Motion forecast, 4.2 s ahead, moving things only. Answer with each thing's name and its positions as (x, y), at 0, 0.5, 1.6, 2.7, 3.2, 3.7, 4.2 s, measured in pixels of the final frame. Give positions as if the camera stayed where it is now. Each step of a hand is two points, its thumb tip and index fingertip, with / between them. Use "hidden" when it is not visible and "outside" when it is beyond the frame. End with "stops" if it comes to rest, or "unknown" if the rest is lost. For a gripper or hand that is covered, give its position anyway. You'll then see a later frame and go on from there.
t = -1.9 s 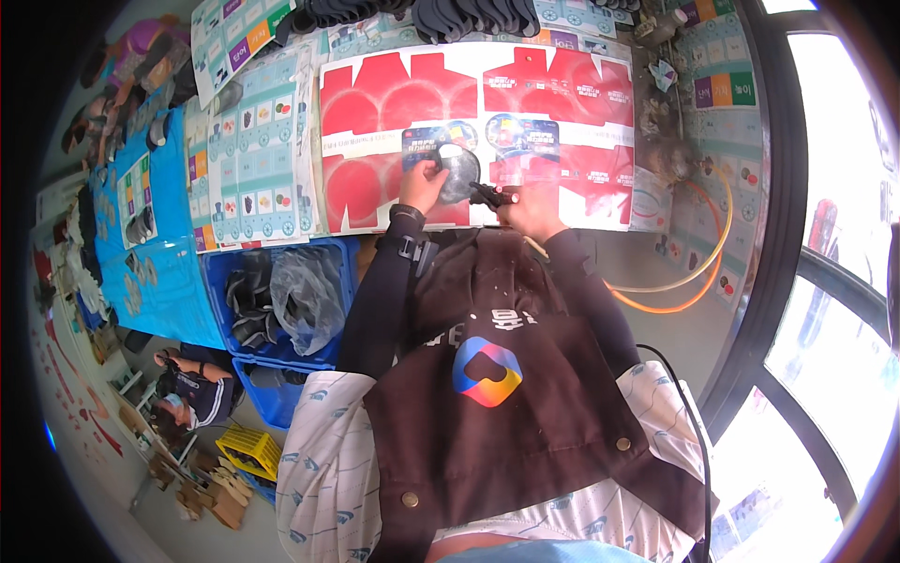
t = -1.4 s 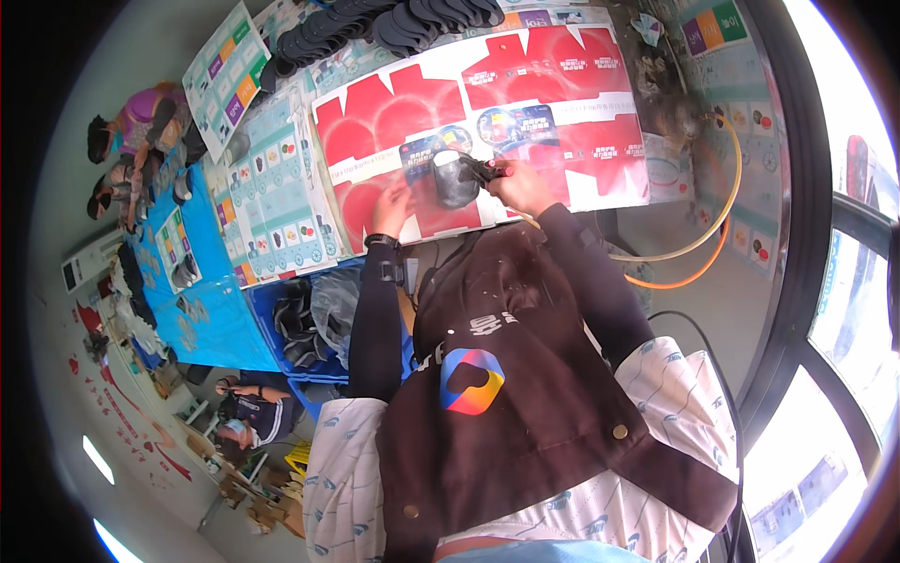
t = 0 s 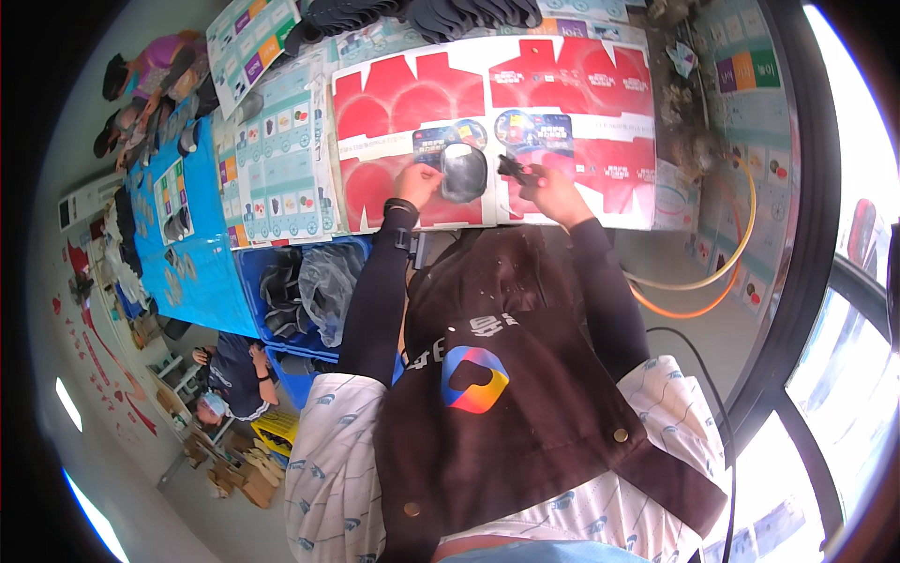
black spray gun with hoses: (516, 172) (587, 175) hidden hidden hidden hidden hidden
dark curved shoe heel piece with white label: (463, 172) (332, 152) (236, 144) stops
left hand: (450, 168)/(446, 172) (354, 153)/(351, 148) (211, 237)/(207, 263) (256, 338)/(298, 255) (313, 246)/(335, 191) (238, 187)/(313, 134) (290, 315)/(280, 293)
right hand: (534, 187)/(534, 174) (593, 193)/(584, 178) (643, 185)/(656, 177) outside/(189, 480) (340, 475)/(235, 432) (151, 55)/(249, 151) (356, 338)/(371, 323)

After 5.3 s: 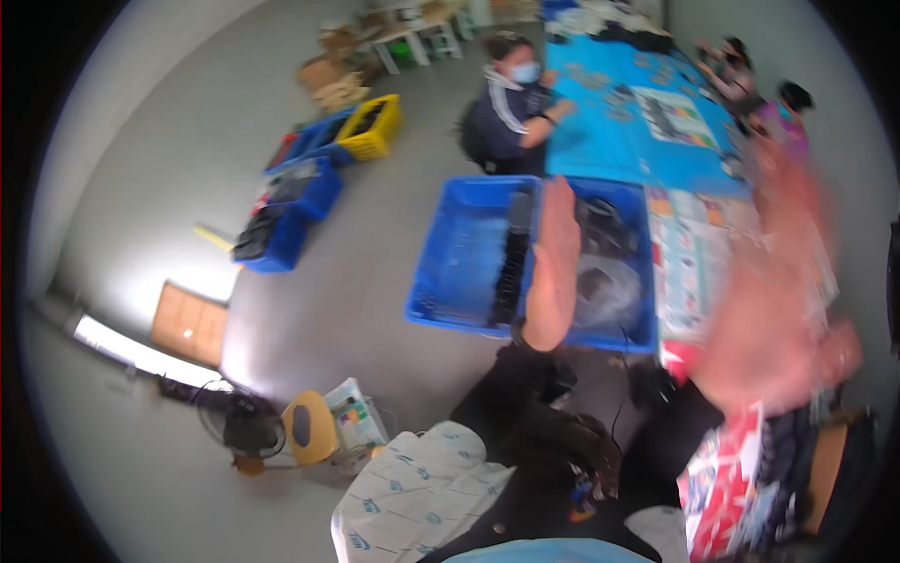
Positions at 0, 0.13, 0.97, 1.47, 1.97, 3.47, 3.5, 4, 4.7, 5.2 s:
dark curved shoe heel piece with white label: hidden hidden hidden hidden hidden (772, 388) (776, 385) (679, 490) (659, 403) (622, 356)
left hand: (537, 245)/(557, 185) (555, 251)/(572, 203) (543, 261)/(570, 234) (554, 319)/(557, 325) (621, 332)/(621, 331) (761, 373)/(760, 369) (768, 374)/(767, 371) (712, 465)/(713, 468) (657, 397)/(651, 389) (613, 349)/(602, 342)
right hand: (728, 281)/(753, 226) (836, 378)/(860, 313) (525, 167)/(532, 137) (639, 415)/(637, 417) (629, 528)/(633, 523) (632, 547)/(632, 546) (637, 546)/(637, 545) (690, 491)/(689, 476) (674, 446)/(693, 440) (677, 455)/(686, 442)

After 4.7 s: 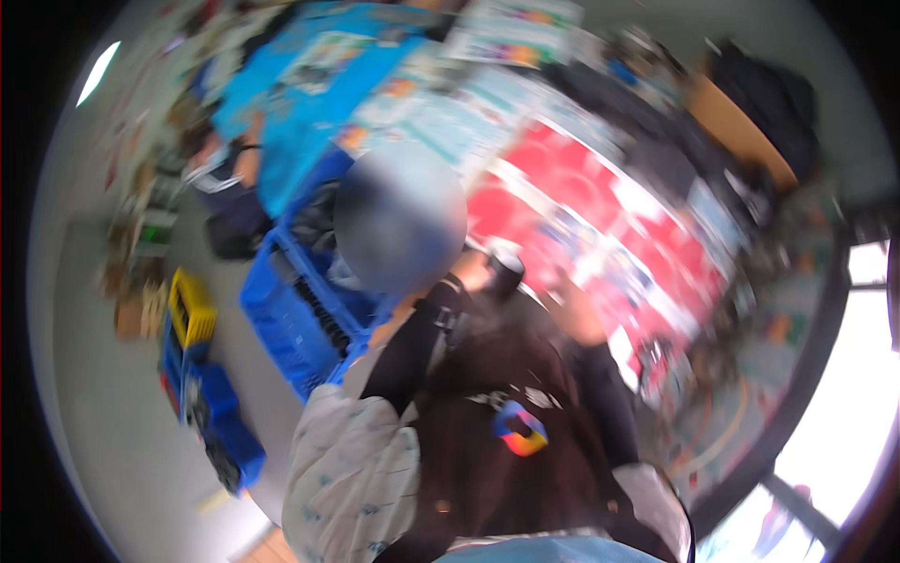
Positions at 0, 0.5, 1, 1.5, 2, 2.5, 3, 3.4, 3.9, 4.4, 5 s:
black spray gun with hoses: (655, 359) (655, 359) (658, 359) (661, 350) (547, 220) (545, 212) (546, 218) (546, 226) (538, 227) (540, 232) (539, 240)
dark curved shoe heel piece with white label: (503, 272) (420, 279) (481, 276) (506, 230) (530, 224) stops
left hand: (493, 270)/(486, 269) (417, 282)/(410, 284) (464, 270)/(463, 271) (500, 227)/(494, 223) (520, 228)/(516, 226) (511, 225)/(512, 226) (513, 224)/(515, 224) (513, 224)/(514, 222) (511, 222)/(514, 221) (511, 225)/(512, 221) (522, 226)/(516, 222)
right hand: (540, 296)/(558, 269) (553, 299)/(553, 278) (642, 375)/(667, 365) (650, 363)/(659, 353) (548, 250)/(554, 243) (551, 235)/(553, 230) (552, 238)/(554, 236) (554, 245)/(556, 243) (549, 246)/(551, 243) (547, 252)/(546, 250) (546, 258)/(545, 256)

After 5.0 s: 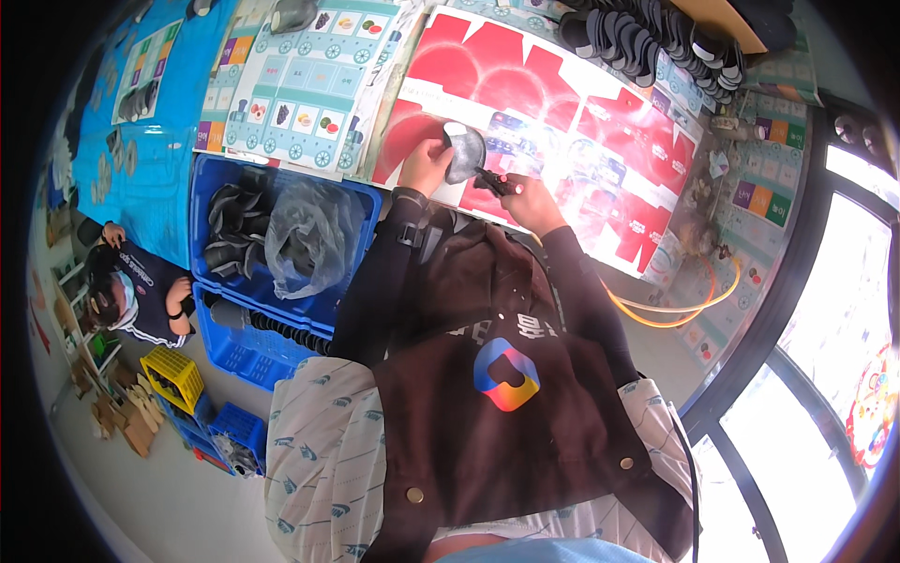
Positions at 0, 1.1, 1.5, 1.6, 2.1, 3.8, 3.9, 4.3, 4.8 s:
black spray gun with hoses: (494, 183) (497, 143) (489, 151) (489, 150) (481, 170) (611, 203) (610, 201) (636, 253) (645, 250)
dark curved shoe heel piece with white label: (463, 152) (271, 56) stops
dark curved shoe heel piece with white label: hidden hidden hidden hidden hidden hidden (560, 15) (585, 38) (467, 145)
left hand: (450, 151)/(438, 145) (370, 176)/(369, 175) (381, 166)/(381, 167) (386, 162)/(386, 164) (417, 150)/(411, 152) (283, 84)/(277, 85) (273, 65)/(271, 65) (578, 25)/(589, 21) (463, 143)/(456, 125)
right hand: (504, 191)/(500, 186) (503, 166)/(499, 166) (500, 169)/(492, 167) (502, 165)/(491, 161) (499, 177)/(489, 170) (606, 226)/(612, 202) (608, 224)/(613, 199) (629, 271)/(636, 249) (642, 275)/(645, 251)

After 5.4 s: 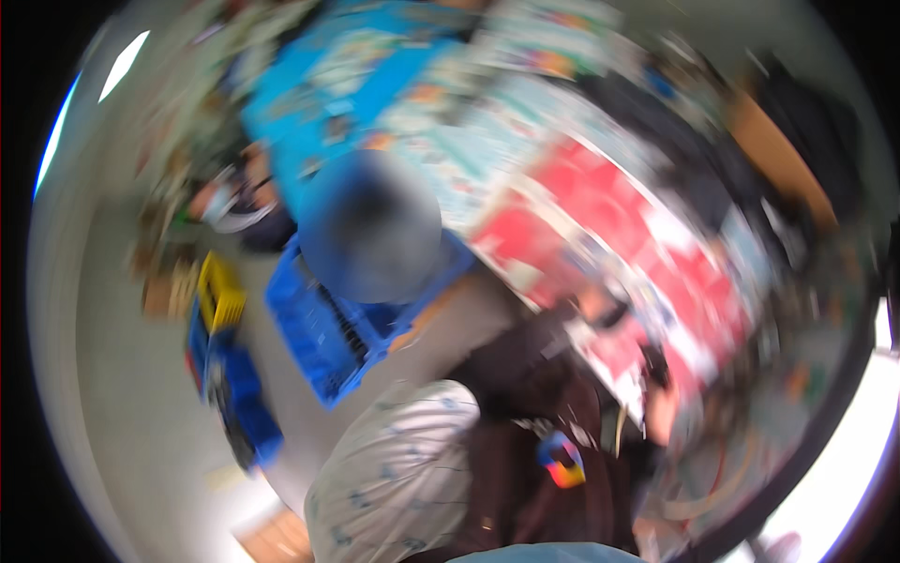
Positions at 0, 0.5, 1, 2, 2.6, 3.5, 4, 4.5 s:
black spray gun with hoses: (655, 369) (673, 340) (662, 335) (673, 358) (651, 393) (631, 338) (643, 323) (638, 340)
left hand: (613, 300)/(606, 293) (131, 368)/(199, 346) (251, 341)/(271, 173) (328, 255)/(320, 256) (589, 492)/(581, 512) (571, 293)/(574, 286) (600, 305)/(598, 298) (604, 307)/(599, 298)
right hand: (650, 383)/(654, 363) (670, 358)/(665, 347) (664, 356)/(660, 343) (667, 379)/(664, 366) (644, 410)/(646, 396) (631, 356)/(637, 341) (643, 334)/(644, 330) (645, 348)/(645, 341)

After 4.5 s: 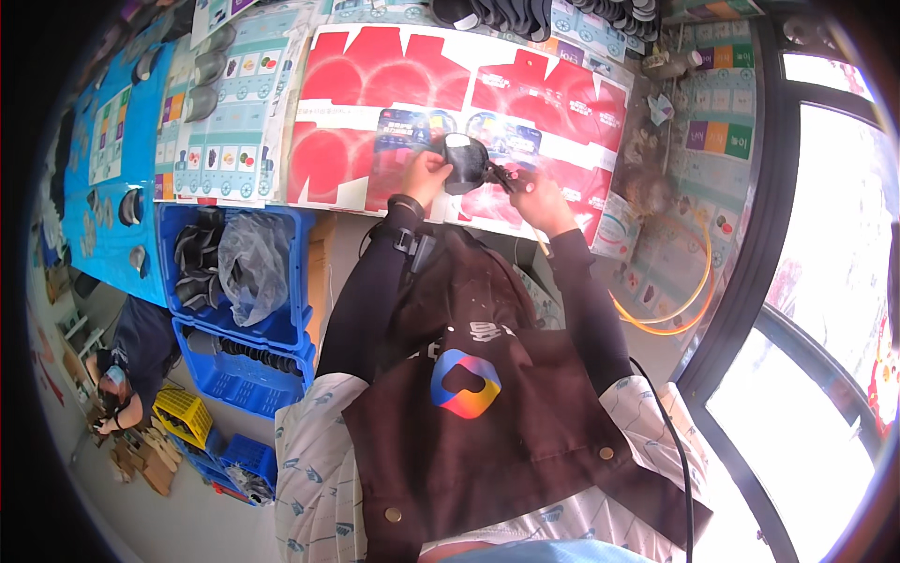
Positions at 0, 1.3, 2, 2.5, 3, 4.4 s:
dark curved shoe heel piece with white label: (463, 163) (470, 163) (463, 163) (463, 163) (463, 163) (380, 145)
left hand: (450, 166)/(440, 159) (444, 154)/(442, 157) (441, 157)/(426, 149) (353, 166)/(357, 164) (362, 172)/(366, 170) (353, 156)/(357, 151)
right hand: (517, 183)/(513, 175) (516, 201)/(511, 193) (509, 192)/(507, 181) (506, 181)/(496, 178) (502, 188)/(491, 176) (521, 158)/(508, 135)

